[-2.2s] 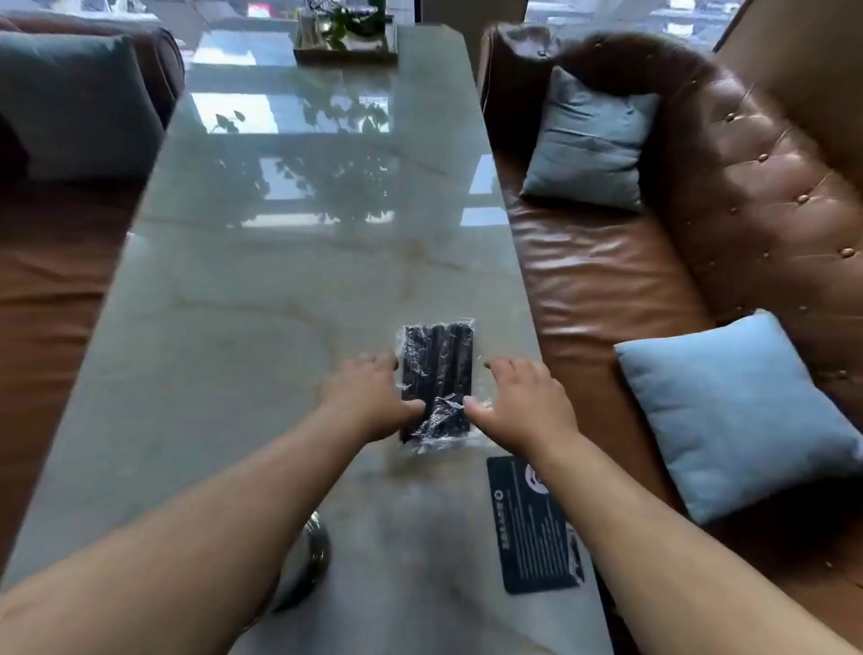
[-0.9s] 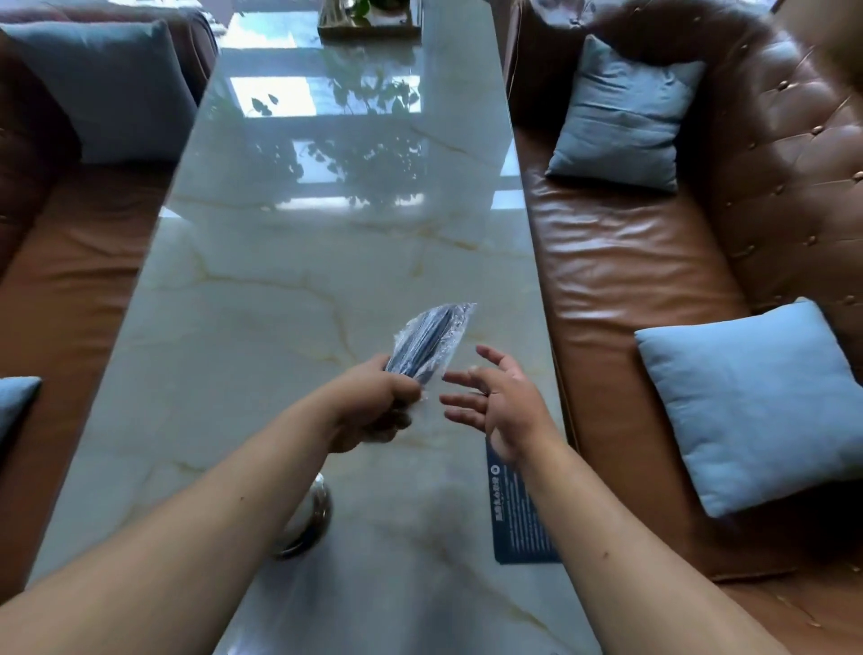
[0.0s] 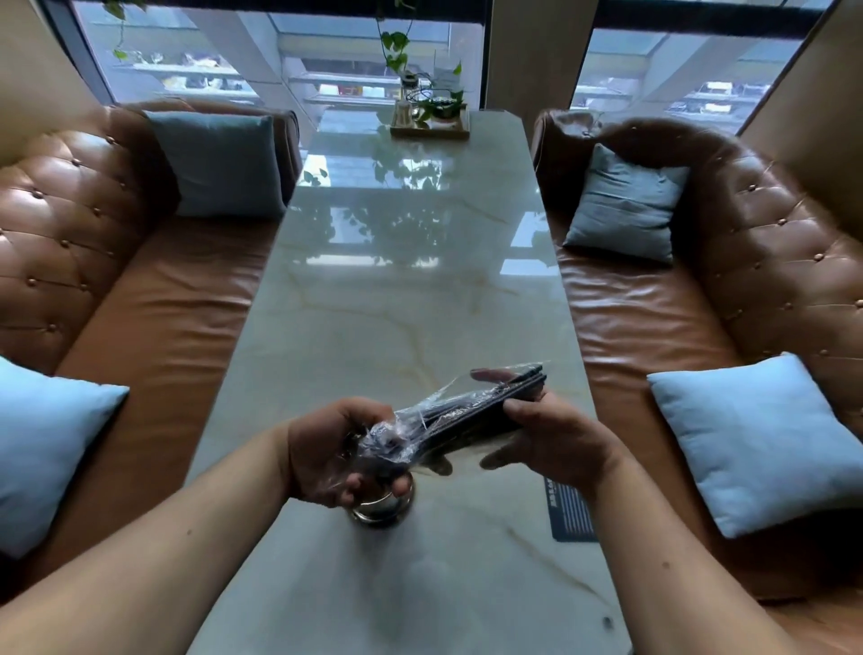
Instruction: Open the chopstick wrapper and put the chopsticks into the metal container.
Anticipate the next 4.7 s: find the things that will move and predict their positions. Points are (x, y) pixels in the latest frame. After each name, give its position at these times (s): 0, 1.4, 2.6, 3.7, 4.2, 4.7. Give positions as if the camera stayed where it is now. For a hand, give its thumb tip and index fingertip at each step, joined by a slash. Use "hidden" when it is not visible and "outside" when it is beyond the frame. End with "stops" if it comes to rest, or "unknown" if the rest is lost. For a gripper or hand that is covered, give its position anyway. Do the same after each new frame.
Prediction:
clear plastic wrapper: (445, 421) (516, 385) (478, 379) (455, 389) (440, 431) (442, 435)
bundle of black chopsticks: (458, 420) (492, 380) (480, 383) (464, 402) (467, 446) (416, 454)
left hand: (398, 442)/(435, 473) (340, 334)/(335, 323) (361, 356)/(359, 346) (384, 334)/(392, 334) (339, 453)/(342, 452) (335, 472)/(337, 466)
right hand: (497, 407)/(469, 376) (536, 374)/(526, 354) (558, 320)/(548, 322) (521, 404)/(494, 391) (502, 432)/(501, 421) (457, 406)/(456, 403)

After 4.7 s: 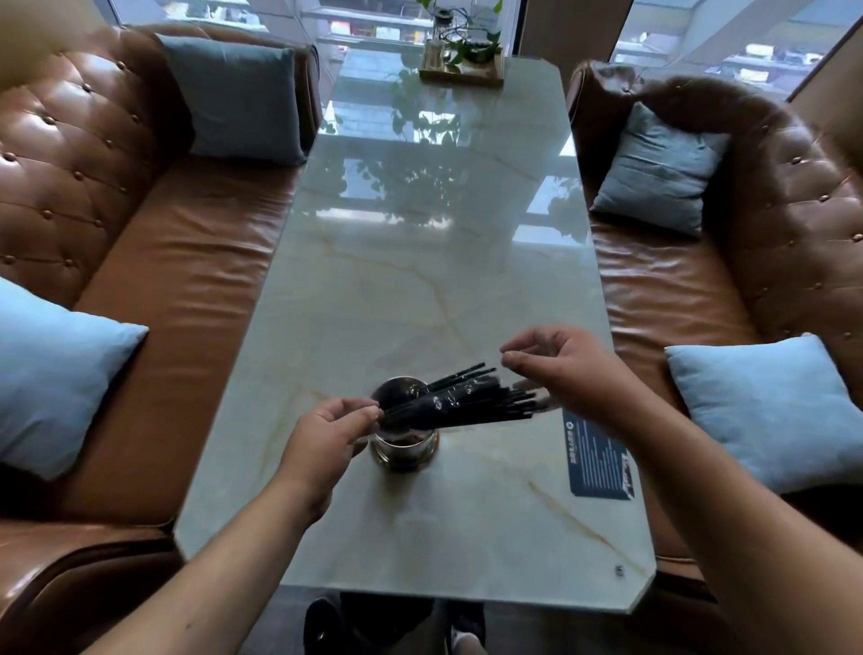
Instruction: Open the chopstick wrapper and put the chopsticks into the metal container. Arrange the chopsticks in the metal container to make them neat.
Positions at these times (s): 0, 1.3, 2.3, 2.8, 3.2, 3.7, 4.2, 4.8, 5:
clear plastic wrapper: (485, 385) (549, 277) (602, 331) (594, 403) (558, 419) (542, 402) stops
bundle of black chopsticks: (456, 402) (415, 409) (415, 409) (415, 409) (415, 409) (415, 409) (415, 409) (400, 407) (400, 407)
left hand: (376, 414)/(379, 409) (419, 321)/(393, 308) (565, 315)/(556, 302) (554, 398)/(525, 363) (530, 440)/(513, 402) (559, 400)/(552, 374) (388, 395)/(394, 361) (395, 393)/(392, 371) (394, 389)/(390, 385)
right hand: (504, 357)/(503, 354) (634, 288)/(617, 267) (610, 325)/(604, 320) (591, 395)/(602, 382) (561, 450)/(561, 408) (553, 436)/(552, 415) (419, 420)/(433, 388) (408, 388)/(404, 373) (413, 391)/(414, 368)

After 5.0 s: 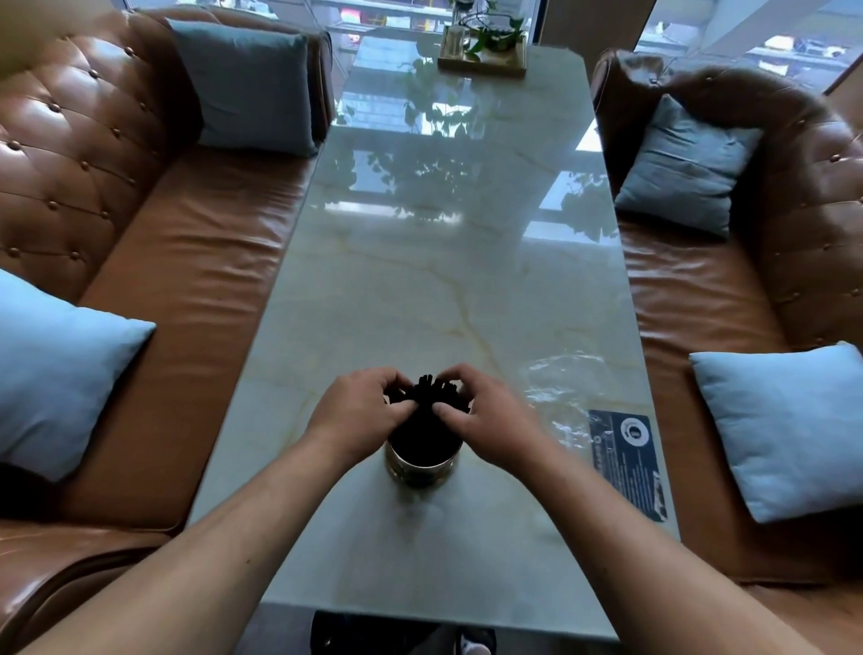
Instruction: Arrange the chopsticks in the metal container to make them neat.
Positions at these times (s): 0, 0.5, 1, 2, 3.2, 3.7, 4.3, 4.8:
bundle of black chopsticks: (425, 424) (441, 415) stops
small bunch of black chopsticks: hidden (377, 329) (485, 350) (404, 355) hidden hidden (399, 348) (478, 343)
left hand: (417, 402)/(413, 398) (354, 277)/(350, 272) (421, 377)/(417, 376) (403, 328)/(400, 326) (447, 390)/(437, 355) (430, 368)/(422, 364) (389, 303)/(382, 305) (395, 338)/(395, 341)
right hand: (437, 406)/(438, 379) (492, 381)/(487, 388) (480, 324)/(467, 346) (472, 373)/(468, 373) (456, 384)/(458, 368) (457, 395)/(451, 390) (470, 368)/(471, 379) (491, 302)/(456, 316)

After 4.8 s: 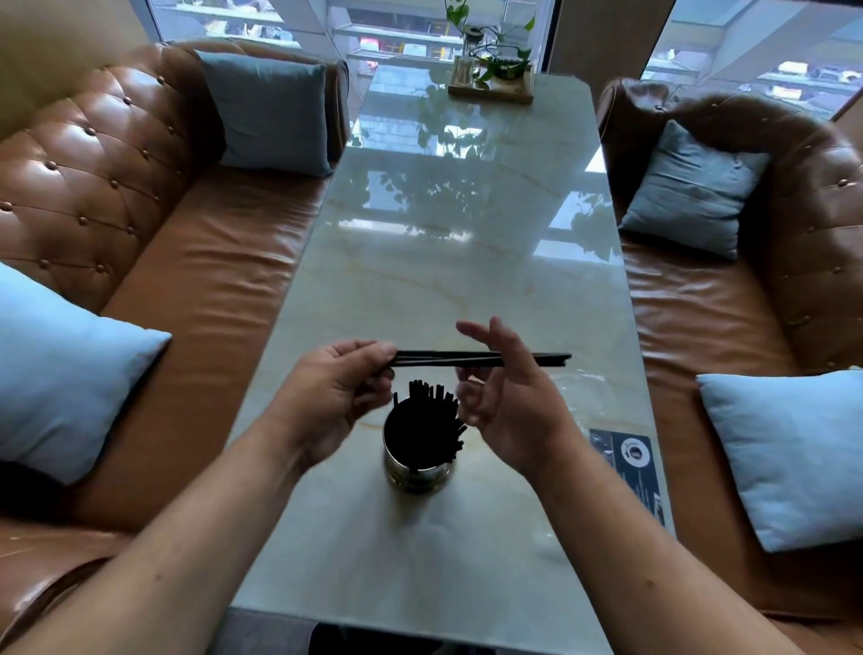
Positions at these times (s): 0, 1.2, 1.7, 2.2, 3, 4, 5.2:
small bunch of black chopsticks: (472, 359) hidden (406, 356) (489, 361) hidden (439, 348) hidden
left hand: (393, 353)/(393, 356) (428, 430)/(433, 420) (369, 318)/(367, 311) (412, 373)/(421, 372) (430, 392)/(418, 382) (352, 332)/(355, 333) (431, 382)/(429, 375)
right hand: (484, 320)/(452, 333) (452, 419)/(452, 427) (495, 387)/(490, 408) (475, 340)/(446, 341) (442, 400)/(453, 376) (437, 369)/(425, 388) (451, 395)/(448, 397)

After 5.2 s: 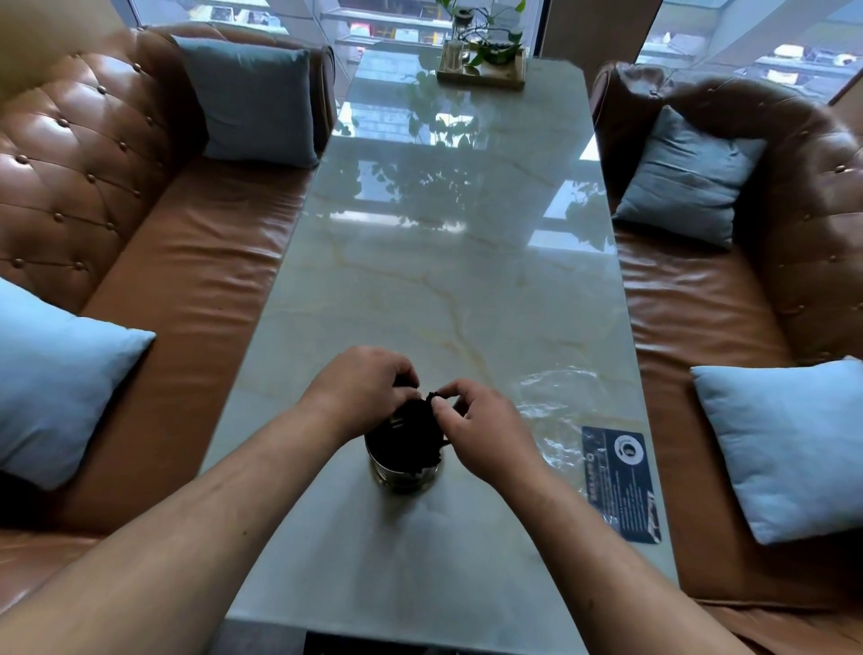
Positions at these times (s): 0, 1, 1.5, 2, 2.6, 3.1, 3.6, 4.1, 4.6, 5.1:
small bunch of black chopsticks: hidden (466, 371) hidden hidden (413, 370) (448, 402) (406, 391) (361, 380) (454, 376) hidden
left hand: (416, 384)/(414, 377) (386, 395)/(383, 398) (416, 477)/(416, 441) (399, 410)/(401, 401) (338, 350)/(346, 349) (403, 464)/(396, 439) (423, 445)/(426, 427) (359, 353)/(363, 349) (389, 386)/(400, 385) (396, 428)/(395, 409)
right hand: (437, 398)/(434, 399) (461, 350)/(452, 372) (426, 412)/(434, 399) (441, 406)/(441, 402) (424, 386)/(412, 367) (423, 391)/(435, 412) (440, 428)/(439, 419) (464, 405)/(455, 409) (462, 356)/(440, 360) (414, 415)/(419, 406)

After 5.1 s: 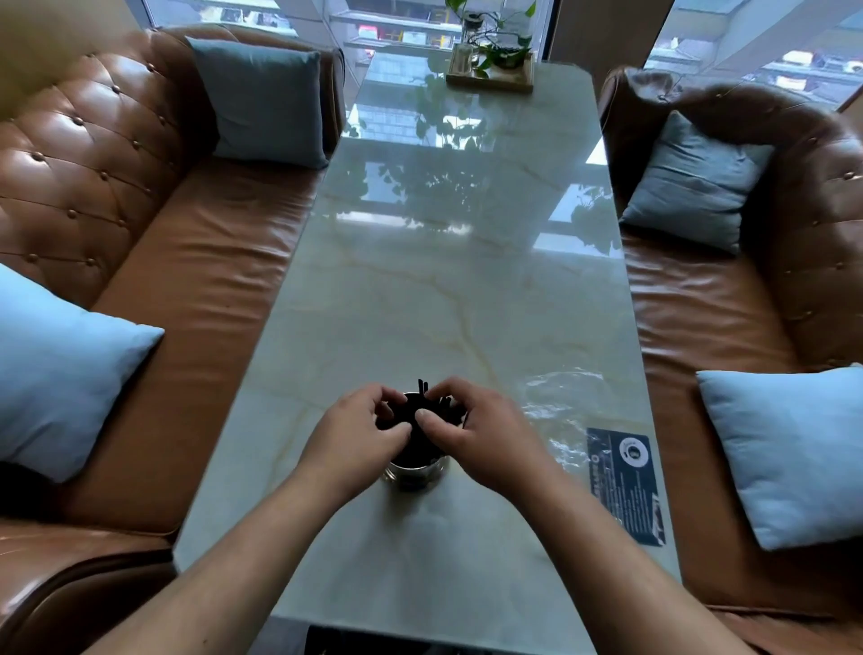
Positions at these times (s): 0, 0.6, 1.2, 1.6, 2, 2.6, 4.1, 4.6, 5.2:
bundle of black chopsticks: (418, 425) (418, 425) (418, 425) (418, 425) (418, 425) (418, 425) (418, 425) (418, 425) (429, 409)
small bunch of black chopsticks: hidden hidden (379, 381) (411, 324) (477, 372) hidden (464, 370) (472, 380) hidden
left hand: (405, 425)/(405, 406) (420, 432)/(430, 416) (369, 353)/(370, 346) (333, 310)/(339, 308) (406, 407)/(405, 399) (433, 467)/(429, 427) (395, 379)/(406, 383) (395, 397)/(389, 390) (451, 452)/(412, 372)
right hand: (424, 412)/(429, 404) (448, 426)/(449, 423) (467, 407)/(462, 402) (427, 418)/(419, 393) (475, 349)/(463, 372) (448, 424)/(455, 418) (471, 350)/(450, 340) (479, 345)/(465, 372) (458, 405)/(432, 399)

